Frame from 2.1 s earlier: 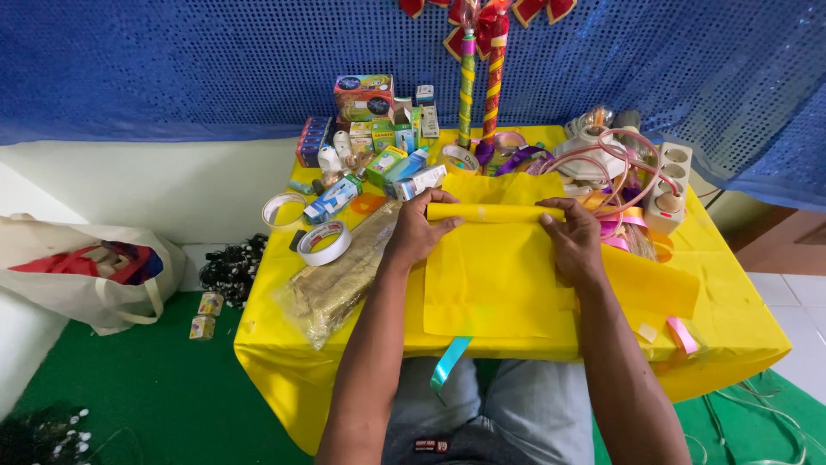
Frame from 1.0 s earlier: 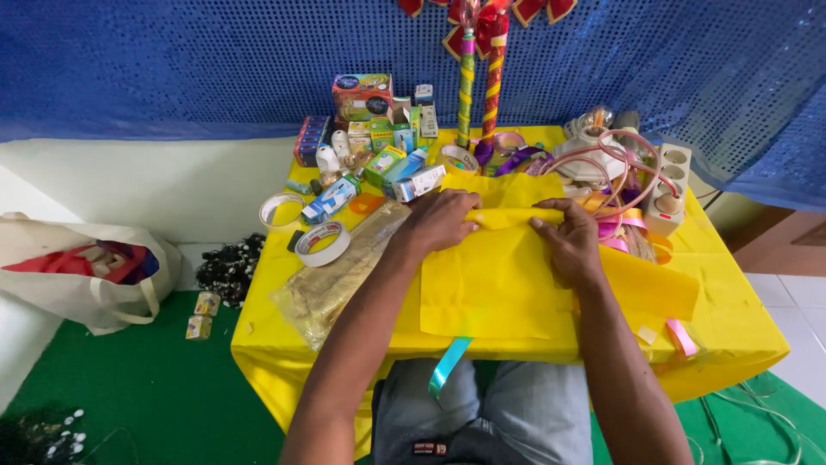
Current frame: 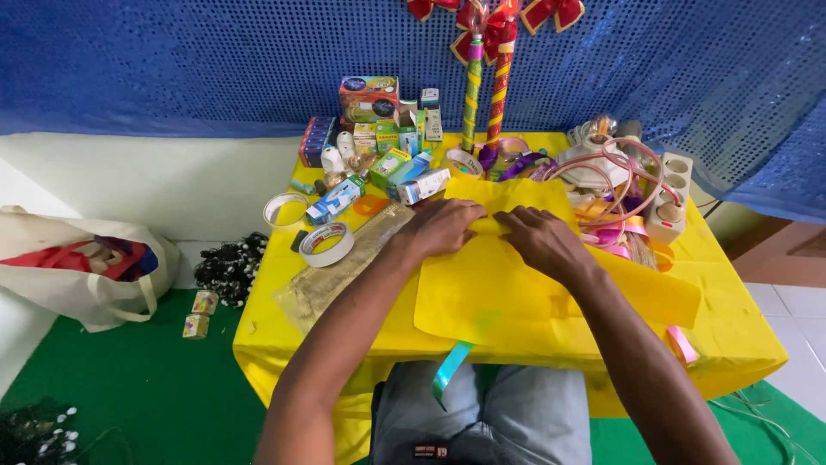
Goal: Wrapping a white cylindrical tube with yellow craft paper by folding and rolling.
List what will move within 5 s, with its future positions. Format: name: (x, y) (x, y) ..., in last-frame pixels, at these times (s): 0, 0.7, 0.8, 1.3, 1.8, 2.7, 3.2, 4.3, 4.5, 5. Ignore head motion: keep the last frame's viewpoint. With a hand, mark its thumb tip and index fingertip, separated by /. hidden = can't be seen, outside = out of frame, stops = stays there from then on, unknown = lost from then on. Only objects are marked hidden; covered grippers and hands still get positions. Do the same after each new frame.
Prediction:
right hand: (500, 234)/(491, 218) (504, 245)/(503, 225) (503, 243)/(500, 225) (508, 244)/(501, 226) (509, 237)/(502, 223) (509, 241)/(512, 222) (511, 238)/(506, 222) (510, 250)/(503, 230) (517, 249)/(503, 227) (518, 245)/(522, 245)

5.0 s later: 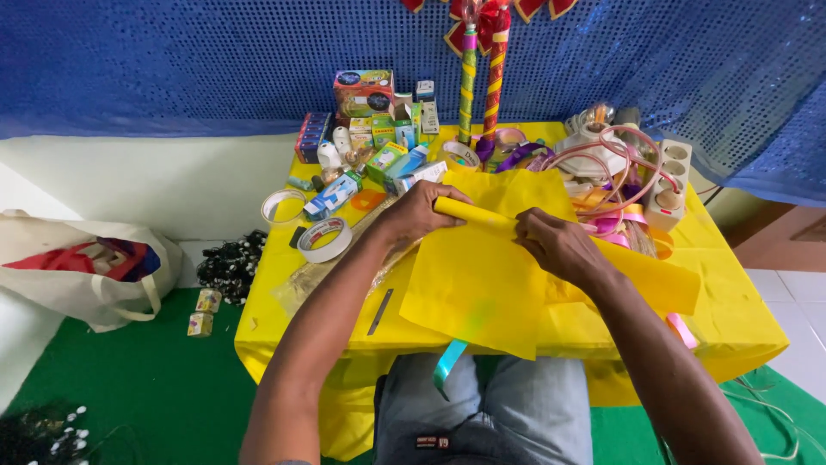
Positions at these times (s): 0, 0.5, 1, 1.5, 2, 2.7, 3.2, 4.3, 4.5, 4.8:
left hand: (464, 224)/(474, 202) (469, 205)/(461, 189) (462, 207)/(459, 186) (461, 203)/(457, 184) (459, 197)/(455, 186) (467, 200)/(471, 196) (469, 206)/(473, 190) (464, 210)/(468, 196) (463, 217)/(467, 213) (463, 209)/(467, 198)
right hand: (515, 238)/(520, 238) (512, 231)/(518, 234) (550, 209)/(528, 213) (528, 223)/(528, 209) (536, 217)/(533, 203) (539, 220)/(538, 211) (545, 213)/(544, 202) (545, 217)/(546, 203) (547, 214)/(543, 202) (539, 227)/(538, 211)

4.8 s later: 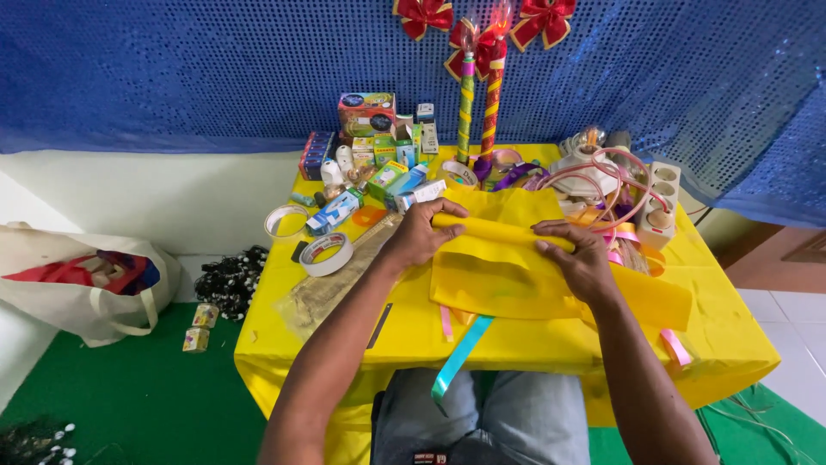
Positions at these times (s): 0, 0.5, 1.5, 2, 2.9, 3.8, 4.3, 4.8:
tube wrapped in yellow craft paper: (499, 232) (492, 220) (486, 218) (473, 212) (455, 237) (464, 222) (460, 226) (463, 232)
left hand: (462, 225)/(466, 215) (473, 206)/(469, 198) (489, 216)/(479, 195) (468, 186)/(481, 185) (434, 195)/(454, 205) (450, 206)/(468, 201) (441, 203)/(461, 193) (434, 203)/(456, 192)
right hand: (536, 244)/(534, 228) (521, 245)/(525, 225) (496, 258)/(501, 239) (478, 248)/(490, 239) (458, 260)/(454, 270) (460, 252)/(458, 256) (465, 250)/(459, 256) (479, 239)/(457, 242)

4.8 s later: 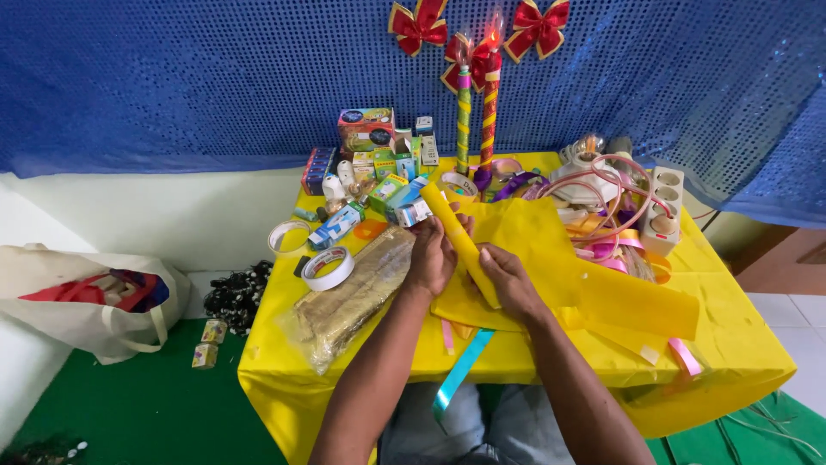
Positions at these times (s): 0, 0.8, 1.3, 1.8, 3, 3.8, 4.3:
tube wrapped in yellow craft paper: (463, 245) (462, 236) (465, 234) (461, 233) (463, 235) (461, 228) (464, 228)
left hand: (434, 217)/(456, 205) (439, 218)/(455, 205) (445, 218)/(458, 205) (449, 217)/(453, 201) (445, 220)/(442, 197) (460, 223)/(456, 204) (462, 226)/(461, 210)
right hand: (479, 252)/(457, 255) (475, 255)/(471, 234) (475, 259)/(474, 236) (475, 261)/(476, 242) (513, 240)/(479, 253) (479, 256)/(479, 242) (483, 258)/(476, 249)

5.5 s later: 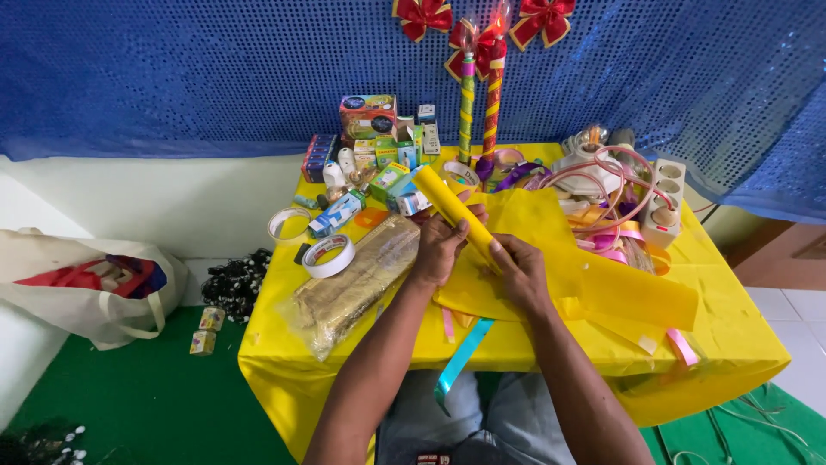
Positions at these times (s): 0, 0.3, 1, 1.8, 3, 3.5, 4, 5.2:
right hand: (490, 243)/(480, 241) (485, 251)/(471, 255) (486, 246)/(472, 263) (484, 253)/(481, 241) (484, 251)/(488, 256) (479, 254)/(485, 251) (486, 254)/(488, 249) (486, 255)/(496, 245)

